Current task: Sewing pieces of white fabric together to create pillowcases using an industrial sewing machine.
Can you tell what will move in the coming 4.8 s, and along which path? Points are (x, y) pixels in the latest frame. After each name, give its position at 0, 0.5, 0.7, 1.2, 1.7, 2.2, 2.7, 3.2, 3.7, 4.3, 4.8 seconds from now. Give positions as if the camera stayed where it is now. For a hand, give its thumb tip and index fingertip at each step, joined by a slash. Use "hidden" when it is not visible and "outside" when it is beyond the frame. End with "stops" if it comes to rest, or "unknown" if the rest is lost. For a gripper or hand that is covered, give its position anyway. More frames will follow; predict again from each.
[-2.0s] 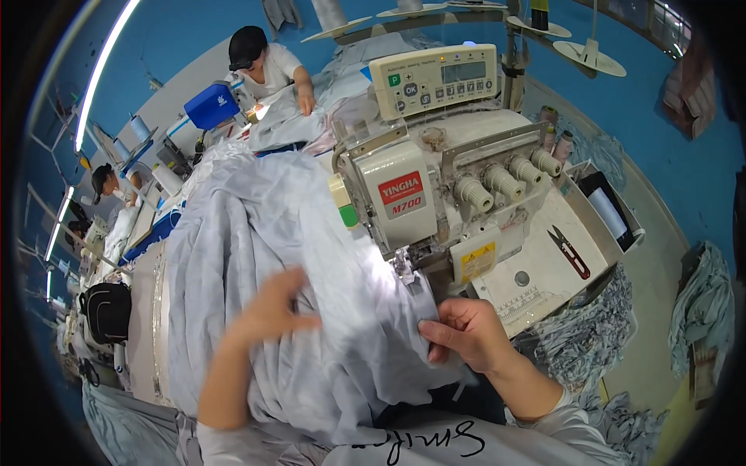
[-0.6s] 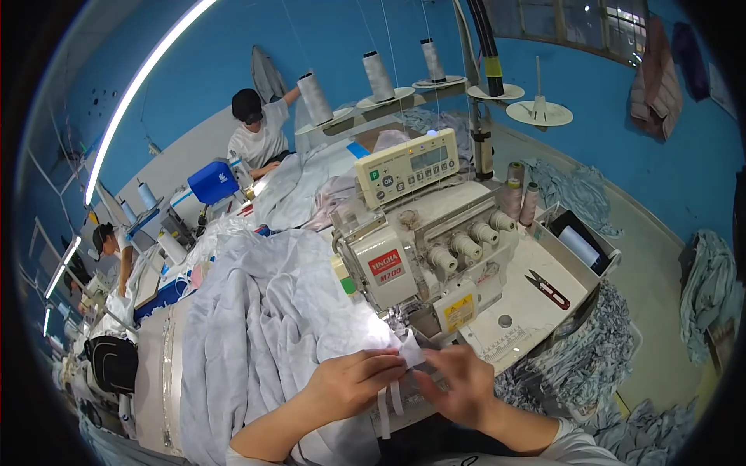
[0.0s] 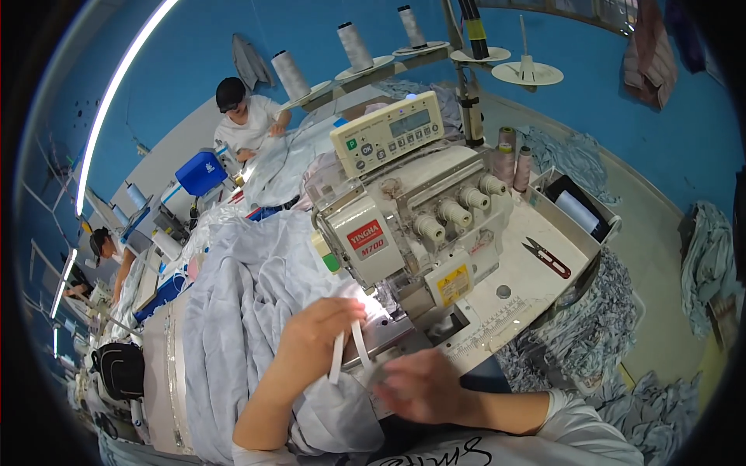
pale blue-grey fabric cover with ties: (256, 320) (248, 349) (244, 353) (262, 349) (275, 345) (275, 342) (275, 339) (277, 336) (306, 343) (311, 357) (291, 378)
left hand: (355, 327)/(364, 316) (297, 309)/(311, 292) (302, 324)/(330, 313) (356, 375)/(380, 348) (362, 344)/(386, 320) (361, 351)/(389, 328) (360, 351)/(386, 324) (348, 340)/(369, 315) (312, 271)/(327, 254) (285, 261)/(292, 233) outside
right hand: (381, 394)/(375, 374) (469, 444)/(459, 436) (442, 398)/(456, 382) (441, 411)/(448, 391) (421, 362)/(423, 349) (440, 338)/(440, 321) (424, 358)/(426, 363) (418, 356)/(420, 358) (414, 342)/(422, 350) (426, 430)/(428, 423) outside

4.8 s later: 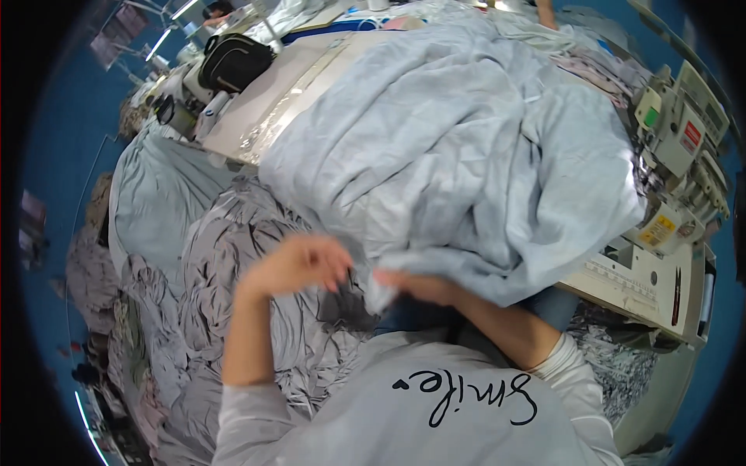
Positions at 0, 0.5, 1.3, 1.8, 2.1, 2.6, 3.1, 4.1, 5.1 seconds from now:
pale blue-grey fabric cover with ties: (455, 163) (370, 156) (468, 148) (516, 211) (469, 166) (471, 154) (515, 164) (551, 188) (586, 132)
left hand: (343, 266)/(348, 262) (402, 277)/(392, 269) unknown
right hand: (383, 277)/(379, 289) outside (411, 278)/(420, 224) (546, 290)/(552, 252) (504, 333)/(533, 313) (586, 304)/(596, 297) (620, 226)/(608, 234) (619, 228)/(610, 243) (616, 229)/(608, 240)

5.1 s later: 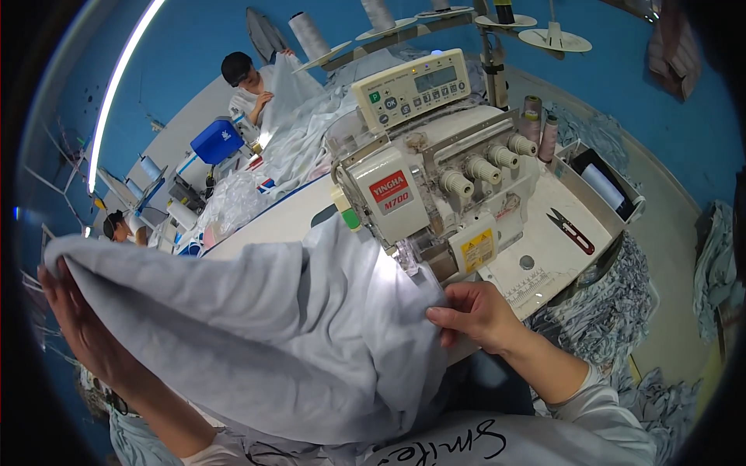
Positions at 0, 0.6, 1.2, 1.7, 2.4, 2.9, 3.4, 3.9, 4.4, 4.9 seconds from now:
pale blue-grey fabric cover with ties: (297, 332) (298, 303) (327, 329) (285, 266) (327, 315) (314, 294) (331, 307) (334, 306) (338, 291) (337, 303)
left hand: (68, 282)/(64, 251) (88, 207)/(102, 182) (185, 272)/(182, 267) (118, 106)/(117, 98) (249, 309)/(247, 302) (179, 193)/(175, 187) (283, 348)/(287, 340) (213, 232)/(215, 229) (210, 222)/(207, 217) (265, 302)/(264, 298)

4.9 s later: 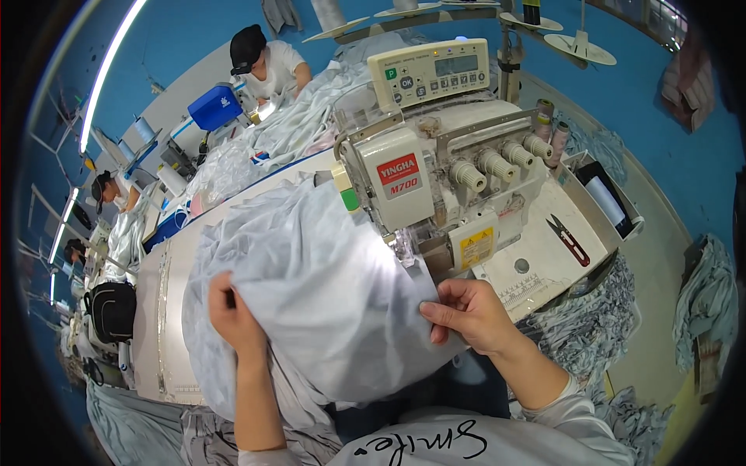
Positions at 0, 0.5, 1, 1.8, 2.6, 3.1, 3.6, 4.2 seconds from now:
pale blue-grey fabric cover with ties: (321, 291) (326, 283) (288, 260) (320, 310) (315, 304) (294, 292) stops
left hand: (243, 283)/(243, 279) (190, 166)/(195, 172) (120, 62)/(112, 78) (251, 275)/(247, 281) (340, 278)/(337, 218) (412, 312)/(430, 288) (397, 313)/(412, 298) (392, 321)/(406, 310)
right hand: (426, 305)/(429, 313) (427, 307)/(430, 312) (425, 309)/(431, 317) (425, 308)/(432, 314) (434, 303)/(440, 312) (440, 308)/(441, 320) (438, 308)/(446, 321) (440, 306)/(445, 296)

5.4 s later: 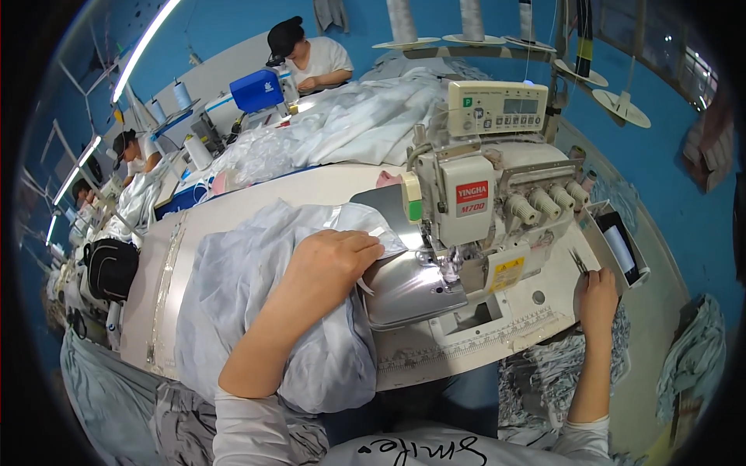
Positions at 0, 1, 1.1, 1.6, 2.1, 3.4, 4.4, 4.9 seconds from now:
pale blue-grey fabric cover with ties: (274, 303) (257, 313) (256, 316) (273, 319) (298, 372) outside hidden hidden
red and black thread snips: (582, 267) (434, 269) (466, 285) (572, 298) (572, 298) hidden hidden hidden
left hand: (362, 265)/(379, 249) (353, 265)/(369, 250) (335, 265)/(355, 252) (216, 334)/(194, 323) (275, 413)/(283, 402) unknown
right hand: (587, 281)/(594, 271) (452, 296)/(460, 275) (485, 306)/(498, 283) (496, 348)/(508, 315) (319, 413)/(312, 391) (201, 450)/(196, 445) (260, 401)/(219, 386) (264, 398)/(217, 379)

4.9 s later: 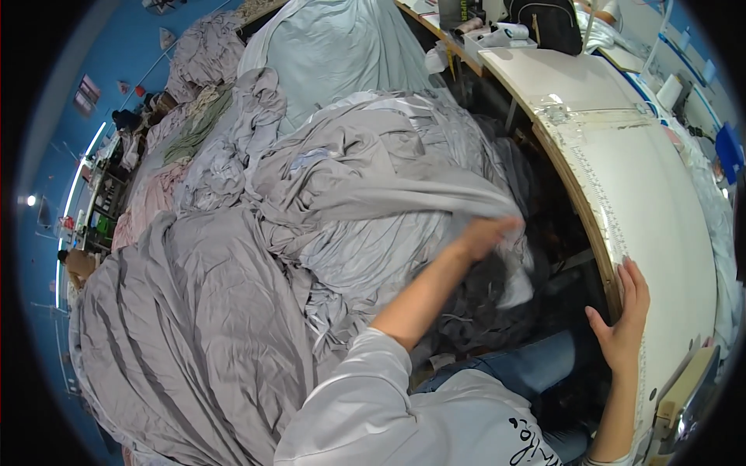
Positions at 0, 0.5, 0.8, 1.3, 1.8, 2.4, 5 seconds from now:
grey and pale blue fabric cover: (373, 192) (391, 282) (475, 314) (565, 230) (456, 231) (473, 347) hidden
left hand: (511, 226)/(516, 222) (579, 400)/(564, 403) (427, 238)/(467, 251) (290, 106)/(304, 99) (638, 179)/(624, 168) (580, 444)/(588, 427) unknown
right hand: (602, 315)/(627, 264) (531, 318)/(547, 287) (609, 337)/(624, 326) unknown

